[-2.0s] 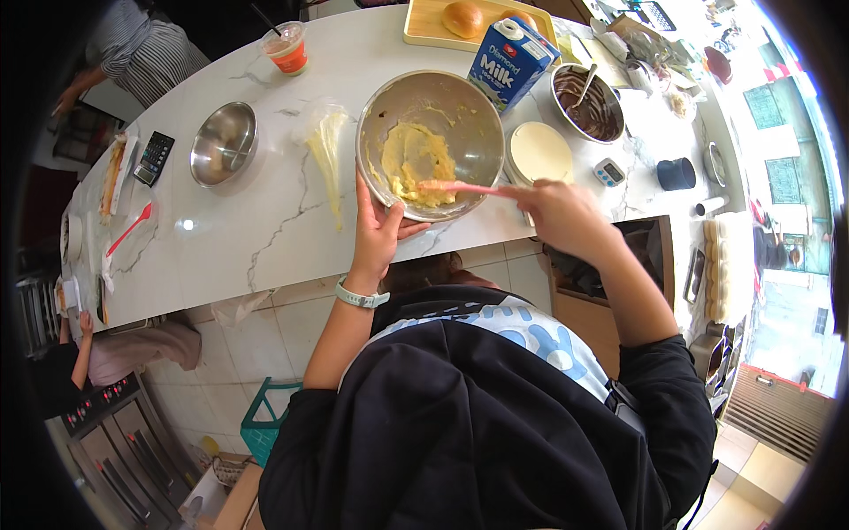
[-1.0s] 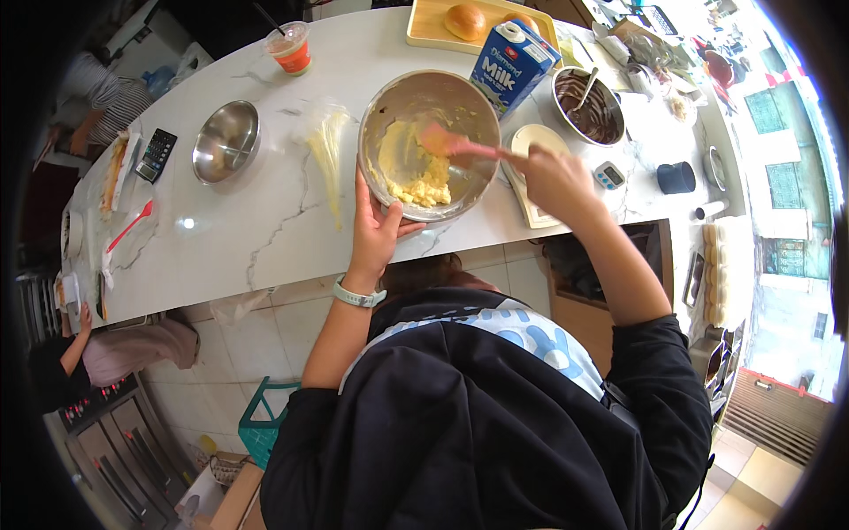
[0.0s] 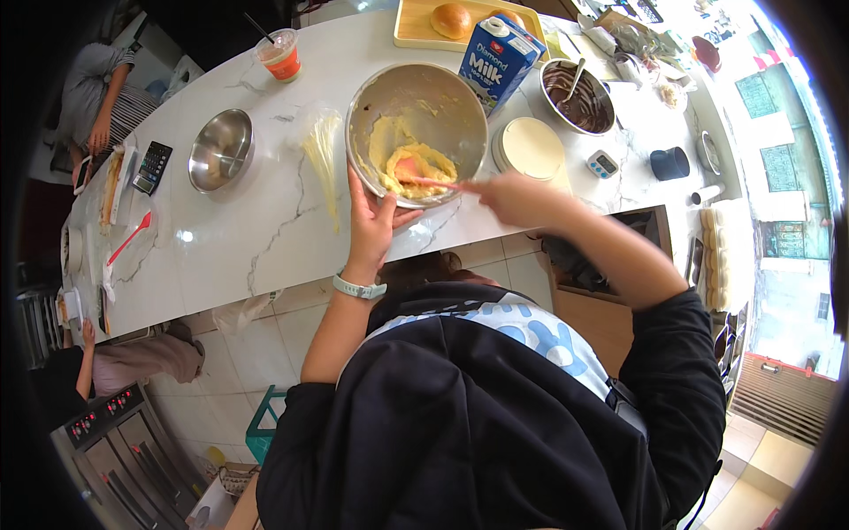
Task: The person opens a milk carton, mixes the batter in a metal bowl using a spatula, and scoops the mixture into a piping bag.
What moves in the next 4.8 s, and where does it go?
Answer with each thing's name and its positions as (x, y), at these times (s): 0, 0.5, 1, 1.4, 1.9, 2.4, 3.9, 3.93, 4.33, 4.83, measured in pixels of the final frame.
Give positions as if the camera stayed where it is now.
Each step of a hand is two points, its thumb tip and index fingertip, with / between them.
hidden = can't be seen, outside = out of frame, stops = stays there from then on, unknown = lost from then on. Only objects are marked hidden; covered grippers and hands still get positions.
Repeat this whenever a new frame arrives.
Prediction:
large metal mixing bowl with yellow batter: (417, 135) (410, 135) (412, 135) (412, 134) (419, 137) (422, 138) (433, 146) (433, 144) (432, 146) (432, 152)
pink spatula: (451, 184) (481, 145) (444, 162) (442, 185) (451, 178) (461, 214) (438, 123) (435, 136) (444, 159) (457, 115)
right hand: (498, 204)/(462, 180) (527, 175)/(491, 152) (493, 200)/(460, 171) (498, 214)/(460, 185) (505, 190)/(474, 174) (490, 222)/(474, 226) (480, 124)/(467, 124) (477, 129)/(463, 129) (482, 147)/(474, 145) (492, 108)/(480, 105)

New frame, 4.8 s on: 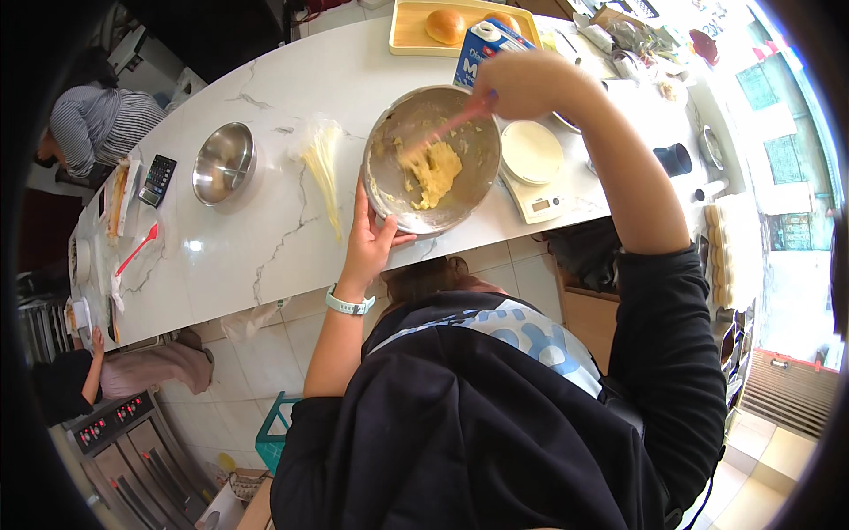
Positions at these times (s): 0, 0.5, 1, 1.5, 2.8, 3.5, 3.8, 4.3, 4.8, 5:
large metal mixing bowl with yellow batter: (431, 159) (418, 154) (414, 152) (419, 146) (431, 151) (422, 148) (398, 144) stops
pink spatula: (454, 122) (485, 163) (457, 185) (452, 200) (453, 180) (470, 186) (475, 193) (468, 188) (460, 189) (461, 190)
left hand: (394, 216)/(366, 172) (392, 215)/(358, 176) (392, 215)/(354, 177) (397, 206)/(358, 169) (401, 211)/(364, 171) (400, 207)/(361, 168) (378, 199)/(344, 167) (369, 200)/(349, 204) (391, 198)/(382, 193) (391, 198)/(382, 191)
right hand: (487, 114)/(477, 111) (537, 163)/(518, 165) (505, 215)/(480, 192) (509, 231)/(478, 206) (508, 207)/(481, 185) (510, 216)/(493, 194) (511, 213)/(490, 209) (494, 204)/(477, 199) (486, 204)/(472, 196) (486, 203)/(471, 196)

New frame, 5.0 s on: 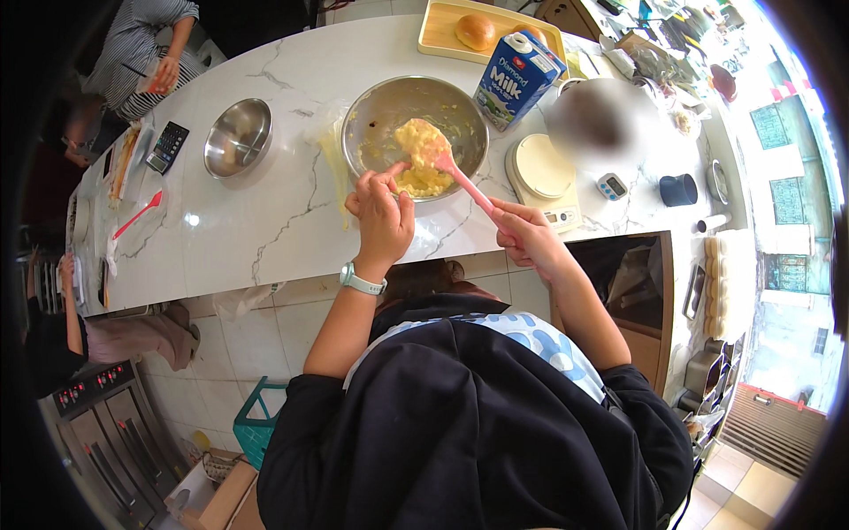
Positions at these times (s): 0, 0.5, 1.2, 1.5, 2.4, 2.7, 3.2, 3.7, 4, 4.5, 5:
large metal mixing bowl with yellow batter: (415, 138) (415, 138) (415, 138) (415, 138) (415, 138) (415, 138) (415, 138) (415, 138) (416, 136) (416, 121) (430, 129)
pink spatula: (475, 193) (475, 186) hidden hidden hidden hidden (476, 182) (471, 154) (452, 101) (454, 181) (445, 152)
left hand: (403, 193)/(396, 186) (359, 198)/(341, 194) (346, 427)/(339, 403) (352, 450)/(323, 417) (452, 371)/(456, 367) (444, 369)/(447, 368) (338, 414)/(338, 416) (327, 209)/(308, 196) (351, 146)/(358, 140) (362, 124)/(366, 113) (375, 113)/(384, 103)
right hand: (498, 209)/(482, 201) (491, 195)/(477, 180) (466, 330)/(463, 323) (473, 320)/(472, 312) (487, 324)/(486, 315) (483, 334)/(482, 324) (447, 328)/(445, 316) (492, 181)/(493, 164) (501, 114)/(488, 102) (479, 214)/(466, 212) (499, 187)/(470, 163)

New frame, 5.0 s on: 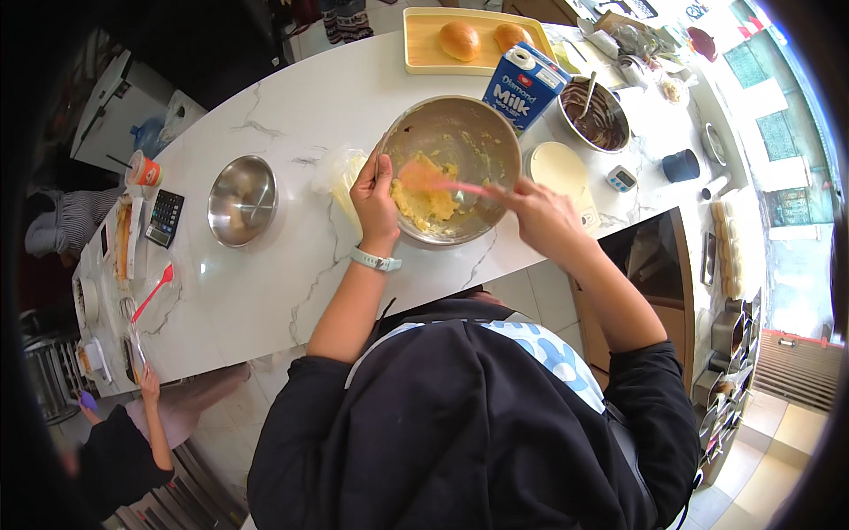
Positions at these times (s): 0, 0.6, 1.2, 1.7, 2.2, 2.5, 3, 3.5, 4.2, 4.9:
large metal mixing bowl with yellow batter: (448, 170) (438, 164) (463, 175) (438, 171) (422, 171) (418, 173) (408, 176) (403, 182) stops
pink spatula: (464, 187) (494, 201) (474, 147) (495, 175) (488, 150) stops
blue milk carton: (524, 87) (524, 87) (524, 87) (524, 87) (527, 92) (543, 72) (602, 148) (501, 237) (488, 238) (492, 231)
left hand: (383, 156)/(388, 143) (369, 154)/(373, 141) (392, 154)/(392, 134) (362, 161)/(364, 147) (341, 179)/(344, 167) (339, 189)/(340, 176) (343, 187)/(343, 174) (358, 184)/(354, 169) stops
right hand: (522, 212)/(490, 192) (529, 222)/(510, 198) (516, 149)/(500, 145) (522, 178)/(513, 177) (516, 101)/(542, 77) (536, 77)/(561, 58) (610, 161)/(630, 98) (522, 239)/(538, 193) (520, 236)/(532, 191) (527, 236)/(536, 186)

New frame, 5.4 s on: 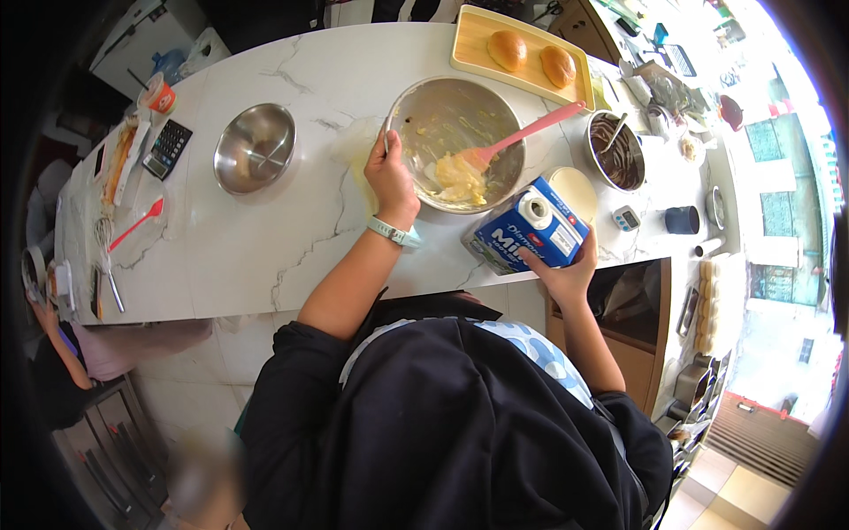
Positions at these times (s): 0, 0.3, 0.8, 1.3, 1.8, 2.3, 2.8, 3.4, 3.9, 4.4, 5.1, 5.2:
large metal mixing bowl with yellow batter: (455, 144) (440, 123) (425, 118) (366, 148) (344, 186) (358, 191) (377, 187) (388, 189) (407, 190) (412, 187) (418, 181) (413, 179)
pink spatula: (523, 134) (523, 134) (523, 134) (523, 134) (523, 134) (523, 134) (523, 134) (523, 134) (523, 134) (523, 134) (486, 197) (482, 174)
blue milk carton: (527, 231) (522, 226) (534, 212) (560, 132) (554, 126) stops
small white screw cap: hidden hidden (523, 144) (523, 144) (530, 178) (604, 83) (574, 85) (575, 87) (574, 89) (560, 90) (569, 92) (569, 92)
left hand: (392, 131)/(393, 123) (380, 109)/(380, 101) (356, 106)/(355, 98) (275, 160)/(279, 142) (258, 217)/(260, 194) (269, 219)/(274, 197) (290, 203)/(296, 184) (306, 201)/(309, 183) (329, 193)/(334, 174) (340, 186)/(346, 169) (343, 178)/(346, 165) (342, 176)/(345, 163)
right hand: (522, 251)/(562, 218) (511, 268)/(553, 205) (517, 240)/(558, 193) (546, 142)/(586, 128) (491, 164)/(508, 147) (583, 85)/(583, 65) (564, 90)/(553, 72) (547, 89)/(566, 74) (563, 93)/(570, 82) (552, 93)/(561, 84) (508, 196)/(509, 192) (520, 188)/(519, 184)

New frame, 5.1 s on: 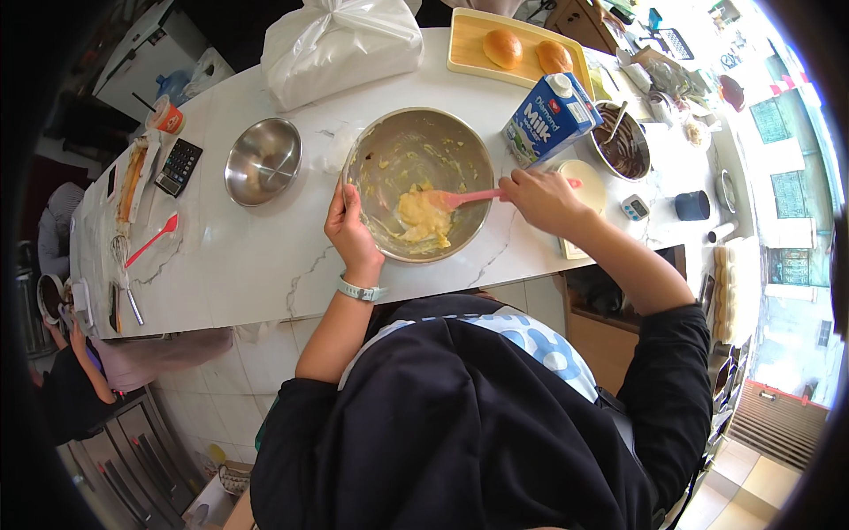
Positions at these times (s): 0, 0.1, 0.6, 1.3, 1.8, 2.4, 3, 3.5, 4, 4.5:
large metal mixing bowl with yellow batter: (419, 184) (415, 182) (424, 180) (424, 169) (429, 168) (432, 165) (435, 168) (432, 168) (441, 169) (432, 164)
pink spatula: (488, 195) (480, 171) (460, 186) (451, 220) (472, 239) (459, 219) (485, 229) (469, 227) (456, 189) (479, 214)
left hand: (347, 187)/(349, 174) (346, 185)/(348, 172) (357, 181)/(357, 167) (360, 167)/(360, 152) (368, 167)/(367, 153) (368, 161)/(370, 147) (375, 163)/(374, 148) (367, 162)/(368, 148) (377, 160)/(376, 146) (370, 154)/(371, 141)
right hand: (509, 192)/(510, 188) (520, 183)/(519, 179) (508, 207)/(493, 189) (501, 241)/(471, 218) (491, 248)/(475, 243) (511, 239)/(477, 215) (517, 233)/(502, 215) (521, 251)/(482, 227) (524, 215)/(490, 197) (532, 223)/(497, 206)

